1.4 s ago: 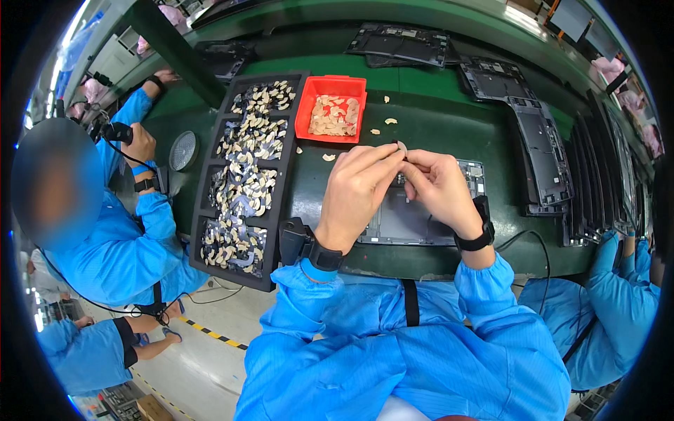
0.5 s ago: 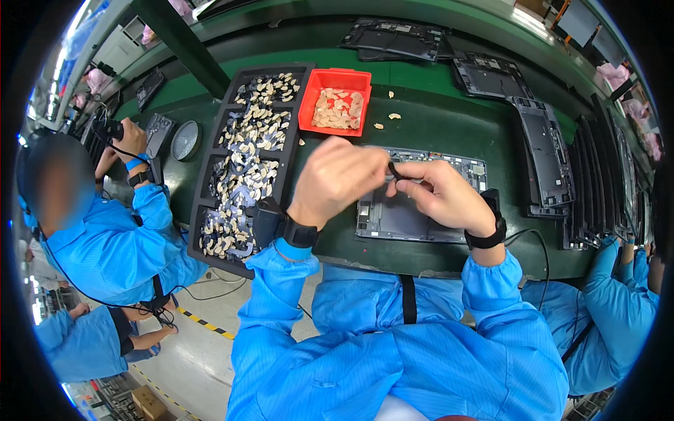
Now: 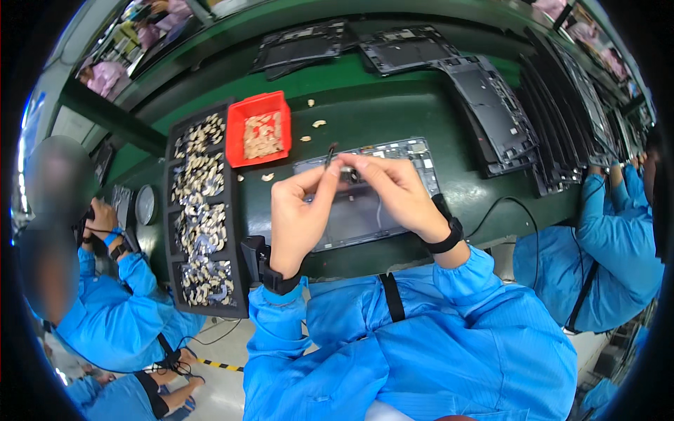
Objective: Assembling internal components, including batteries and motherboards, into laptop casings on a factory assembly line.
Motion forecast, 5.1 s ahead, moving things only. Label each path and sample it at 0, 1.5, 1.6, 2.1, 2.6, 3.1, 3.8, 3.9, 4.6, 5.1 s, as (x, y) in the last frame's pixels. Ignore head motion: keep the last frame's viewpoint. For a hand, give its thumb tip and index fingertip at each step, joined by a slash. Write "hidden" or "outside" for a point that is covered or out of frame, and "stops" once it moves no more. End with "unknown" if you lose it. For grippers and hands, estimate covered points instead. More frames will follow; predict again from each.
dark gray laptop casing with circuit board: (363, 198) (373, 236) (372, 235) (373, 236) (373, 234) (373, 234) (373, 234) (371, 235) (386, 225) (385, 223)
small curved black adhesive piece: (331, 157) (398, 191) (398, 191) (398, 193) (399, 192) (398, 192) (396, 192) (399, 193) hidden hidden
left hand: (339, 168)/(343, 165) (375, 230)/(386, 217) (375, 231)/(386, 218) (376, 232)/(386, 219) (376, 234)/(386, 222) (376, 236)/(385, 223) (372, 237)/(389, 217) (376, 236)/(394, 215) (417, 209)/(422, 198) (418, 207)/(421, 198)
right hand: (354, 170)/(345, 156) (402, 189)/(404, 191) (402, 189)/(404, 191) (402, 190)/(403, 193) (402, 189)/(404, 191) (403, 190)/(404, 194) (401, 189)/(403, 195) (404, 189)/(403, 193) (451, 174)/(444, 168) (445, 180)/(439, 175)

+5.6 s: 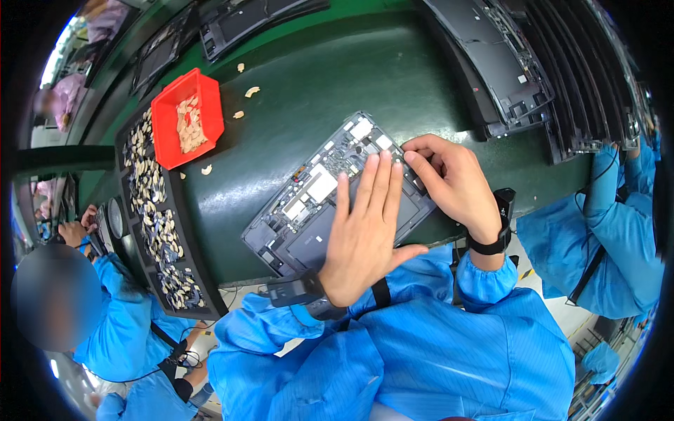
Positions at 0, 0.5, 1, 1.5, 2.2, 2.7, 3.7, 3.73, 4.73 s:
dark gray laptop casing with circuit board: (337, 200) (317, 218) (331, 215) (331, 215) (319, 231) (276, 266) outside stops
dark gray laptop casing with circuit board: (253, 21) (253, 21) (253, 21) (253, 21) (253, 21) (253, 21) (211, 41) (217, 33) (220, 21)
left hand: (417, 230)/(398, 169) (402, 197)/(396, 162) (393, 176)/(396, 163) (415, 218)/(393, 167) (403, 236)/(394, 179) (406, 257)/(403, 202) (297, 238)/(295, 231) (296, 239)/(295, 231) (302, 233)/(300, 225)
right hand: (410, 159)/(409, 153) (409, 150)/(410, 151) (409, 153)/(410, 153) (406, 154)/(408, 153) (394, 162)/(406, 155) (415, 173)/(413, 141) (232, 24)/(262, 3) (230, 24)/(259, 2) outside/(245, 4)

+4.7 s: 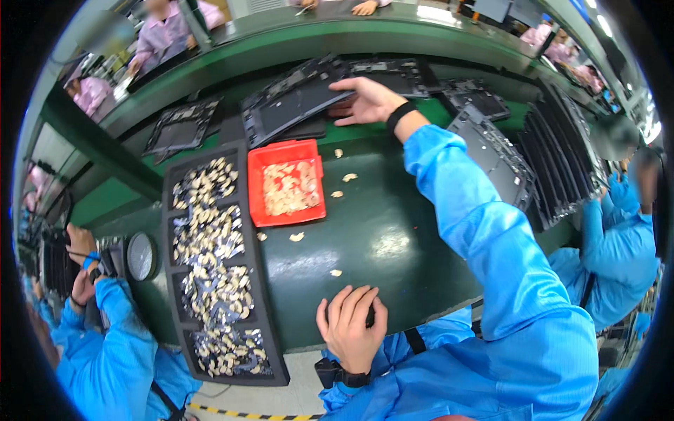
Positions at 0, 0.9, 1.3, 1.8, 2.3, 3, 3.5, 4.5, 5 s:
dark gray laptop casing with circuit board: (297, 99) (288, 103) (276, 120) (236, 78) (411, 137) (405, 239) (411, 246) stops
small curved black adhesive piece: hidden hidden hidden hidden hidden hidden (183, 255) (360, 253) (363, 197)
left hand: (372, 301)/(374, 293) (229, 104)/(220, 116) (240, 123)/(207, 141) (180, 68)/(182, 80) (369, 200)/(363, 171) (242, 279)/(236, 272) (191, 259)/(184, 255) (351, 260)/(346, 244) (345, 214)/(341, 205)
right hand: (329, 86)/(325, 92) (326, 98)/(322, 101) (311, 131)/(323, 139) (402, 173)/(404, 117) (478, 128)/(459, 126) (458, 243)/(456, 210) (352, 283)/(341, 261) (374, 262)/(357, 251) (365, 206)/(359, 190)

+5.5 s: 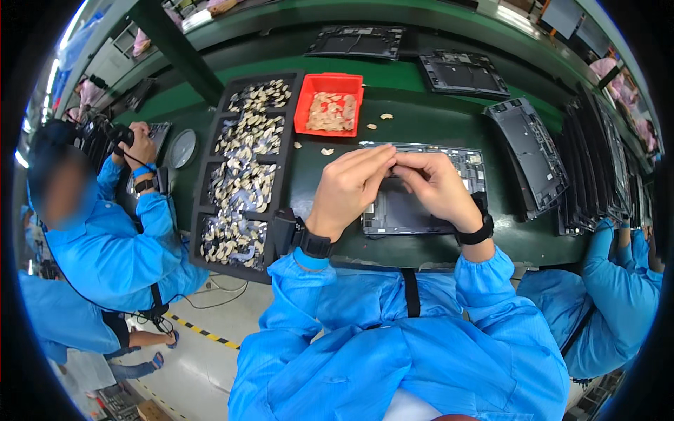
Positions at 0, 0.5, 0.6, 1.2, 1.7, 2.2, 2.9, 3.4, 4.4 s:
dark gray laptop casing with circuit board: (423, 191) (423, 191) (423, 191) (422, 194) (417, 231) stops
small curved black adhesive piece: (394, 161) (387, 118) (388, 117) (495, 179) (465, 204) (449, 204) stops
left hand: (390, 162)/(393, 149) (324, 92)/(313, 73) (368, 105)/(351, 101) (440, 178)/(441, 143) (427, 221)/(441, 213) (418, 231)/(435, 221) (420, 233)/(435, 221) (421, 233)/(431, 226) (422, 233)/(429, 227)
right hand: (394, 174)/(382, 166) (406, 142)/(398, 127) (407, 142)/(399, 121) (497, 185)/(487, 177) (469, 205)/(466, 203) (457, 205)/(454, 208) (456, 206)/(454, 209) (459, 202)/(459, 204) (456, 205)/(457, 209)

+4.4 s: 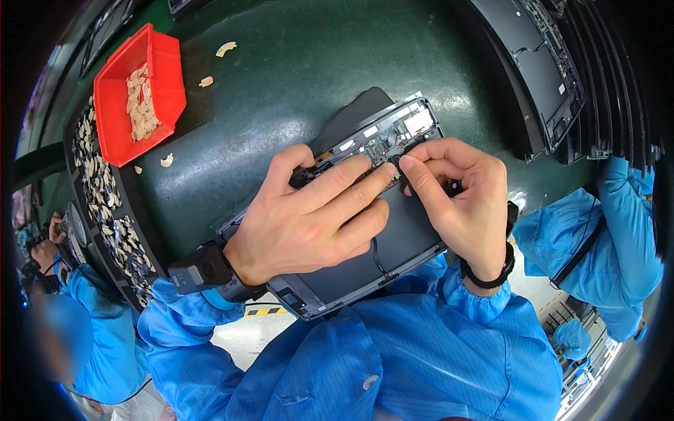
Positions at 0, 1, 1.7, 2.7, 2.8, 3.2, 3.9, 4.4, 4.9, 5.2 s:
dark gray laptop casing with circuit board: (345, 210) (345, 211) (346, 210) (362, 202) (362, 203) (355, 195) (343, 203) outside outside outside
left hand: (358, 219)/(365, 211) (358, 221)/(365, 211) (362, 215)/(380, 198) (425, 194)/(433, 174) (426, 195)/(433, 174) (431, 249)/(431, 177) (417, 256)/(439, 188) (291, 234)/(276, 213) (291, 231)/(287, 219) (299, 231)/(295, 219)
right hand: (408, 161)/(411, 164) (409, 160)/(408, 160) (410, 160)/(411, 161) (459, 149)/(461, 139) (457, 150)/(460, 140) (442, 163)/(441, 149) (450, 167)/(443, 148) unknown

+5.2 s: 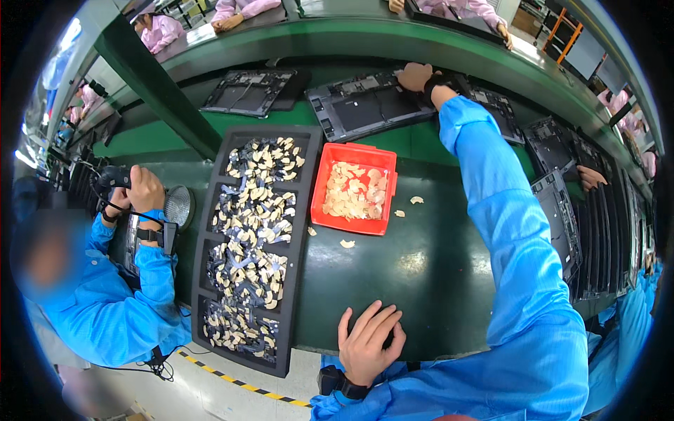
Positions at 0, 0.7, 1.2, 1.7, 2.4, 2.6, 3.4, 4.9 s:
dark gray laptop casing with circuit board: (369, 103) (648, 229) hidden (641, 263) hidden hidden hidden hidden
dark gray laptop casing with circuit board: (551, 145) (551, 145) (551, 145) (551, 145) (551, 145) (551, 145) (551, 145) (516, 121)
left hand: (398, 324)/(402, 315) (388, 313)/(390, 302) (392, 310)/(390, 301) (373, 308)/(377, 303) (432, 321)/(439, 312) (472, 253)/(463, 232) (526, 194)/(498, 166) (497, 124)/(484, 117)
right hand: (401, 69)/(413, 70) (629, 127)/(614, 118) unknown

